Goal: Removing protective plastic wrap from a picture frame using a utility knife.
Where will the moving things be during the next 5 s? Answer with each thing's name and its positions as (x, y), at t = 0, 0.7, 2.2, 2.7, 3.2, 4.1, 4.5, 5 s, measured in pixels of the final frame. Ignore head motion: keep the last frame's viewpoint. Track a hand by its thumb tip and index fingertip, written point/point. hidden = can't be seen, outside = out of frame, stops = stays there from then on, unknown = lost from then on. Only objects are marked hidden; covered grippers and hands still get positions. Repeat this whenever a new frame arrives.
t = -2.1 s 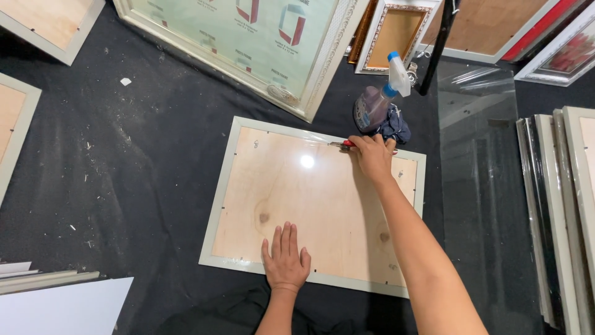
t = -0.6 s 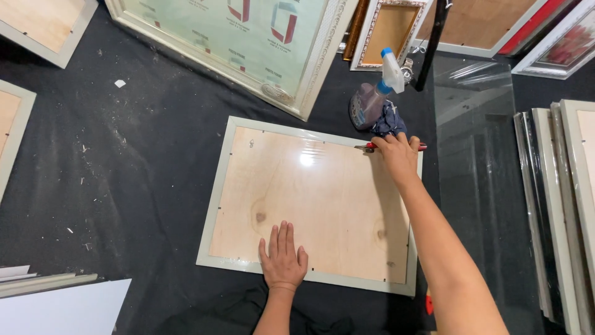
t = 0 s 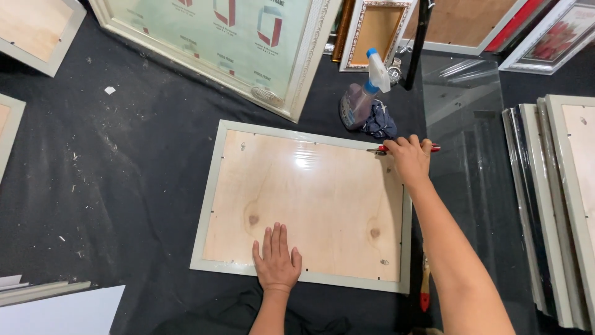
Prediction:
red utility knife: (403, 149) (382, 145) (385, 145) (412, 151) (423, 163) (417, 152) stops
left hand: (295, 249)/(281, 225) (294, 249)/(280, 225) (295, 248)/(281, 224) (294, 248)/(282, 224) (293, 245)/(285, 225) (333, 243)/(326, 219) stops
right hand: (390, 150)/(387, 143) (372, 144)/(369, 138) (374, 146)/(369, 138) (398, 151)/(397, 143) (415, 161)/(414, 152) (406, 153)/(405, 144) stops

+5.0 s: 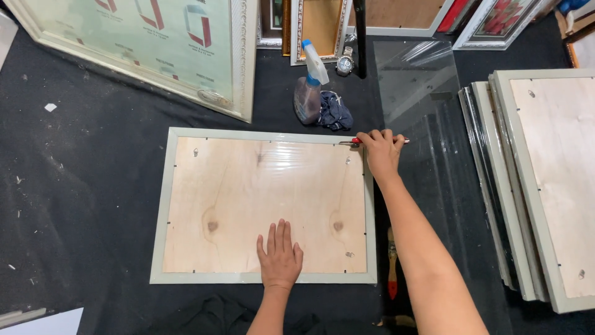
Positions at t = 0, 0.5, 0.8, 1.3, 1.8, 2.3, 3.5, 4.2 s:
red utility knife: (373, 141) (366, 143) (366, 143) (365, 143) (369, 145) (365, 144) (391, 142) (394, 144)
right hand: (363, 143)/(359, 135) (356, 145)/(353, 136) (355, 145)/(353, 137) (356, 146)/(353, 136) (359, 146)/(357, 138) (357, 147)/(355, 138) (378, 143)/(376, 136) (384, 147)/(380, 138)

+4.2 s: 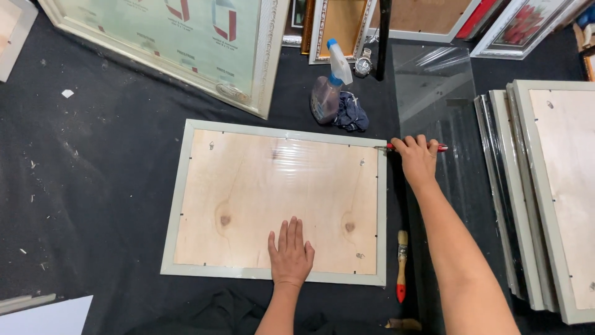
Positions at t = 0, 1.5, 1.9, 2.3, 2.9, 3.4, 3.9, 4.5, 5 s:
red utility knife: (410, 147) (385, 145) (401, 145) (414, 145) (397, 181) (386, 174) stops
right hand: (400, 149)/(396, 140) (377, 147)/(372, 138) (389, 147)/(386, 138) (400, 146)/(399, 139) (396, 170)/(398, 167) (382, 171)/(387, 165) (381, 169)/(385, 165) (381, 167)/(385, 166) (382, 173)/(386, 172)

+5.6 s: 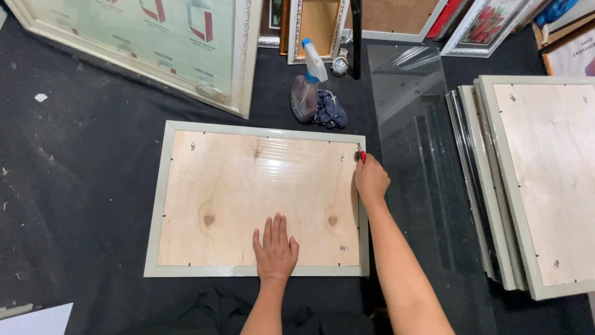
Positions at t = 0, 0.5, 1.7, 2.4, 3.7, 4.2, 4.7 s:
red utility knife: (363, 167) (365, 176) (367, 188) (367, 188) (366, 186) (365, 193) (365, 200)
right hand: (361, 163)/(365, 161) (363, 175)/(366, 172) (364, 187)/(368, 188) (364, 187)/(367, 184) (363, 183)/(366, 177) (362, 191)/(366, 184) (362, 199)/(366, 191)

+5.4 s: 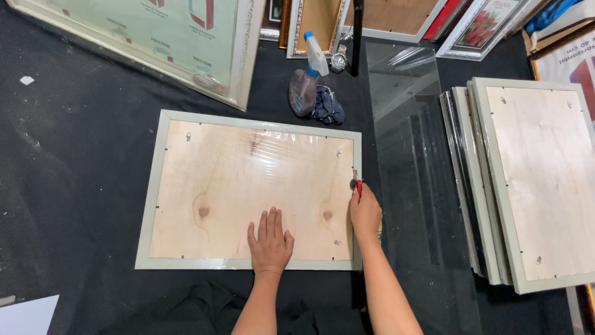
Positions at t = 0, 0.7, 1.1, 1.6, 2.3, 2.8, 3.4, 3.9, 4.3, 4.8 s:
red utility knife: (360, 194) (361, 193) (363, 194) (361, 193) (361, 193) (365, 209) (363, 213) (364, 224) (364, 221) (364, 232)
right hand: (356, 192)/(361, 186) (356, 190)/(362, 184) (359, 192)/(365, 186) (359, 192)/(363, 186) (359, 191)/(364, 186) (361, 207)/(366, 201) (360, 212)/(364, 206) (361, 223)/(365, 217) (360, 219)/(365, 214) (361, 231)/(364, 226)

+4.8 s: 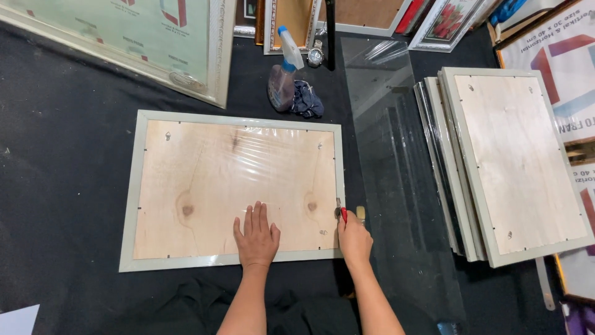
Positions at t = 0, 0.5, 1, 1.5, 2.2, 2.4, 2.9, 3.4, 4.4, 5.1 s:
red utility knife: (345, 221) (347, 195) (342, 182) (343, 204) (346, 227) (346, 229) (350, 228) (348, 232) (343, 182) (347, 230)
left hand: (272, 224)/(264, 205) (271, 223)/(264, 205) (270, 223)/(263, 204) (272, 223)/(264, 205) (280, 231)/(265, 205) (284, 234)/(264, 204) (294, 250)/(273, 218) (290, 257)/(275, 217) stops
right hand: (342, 220)/(345, 215) (343, 194)/(347, 189) (338, 180)/(343, 175) (341, 203)/(344, 196) (345, 226)/(346, 225) (344, 229)/(346, 228) (347, 229)/(350, 223) (346, 232)/(347, 226) (339, 180)/(344, 174) (346, 231)/(347, 225)

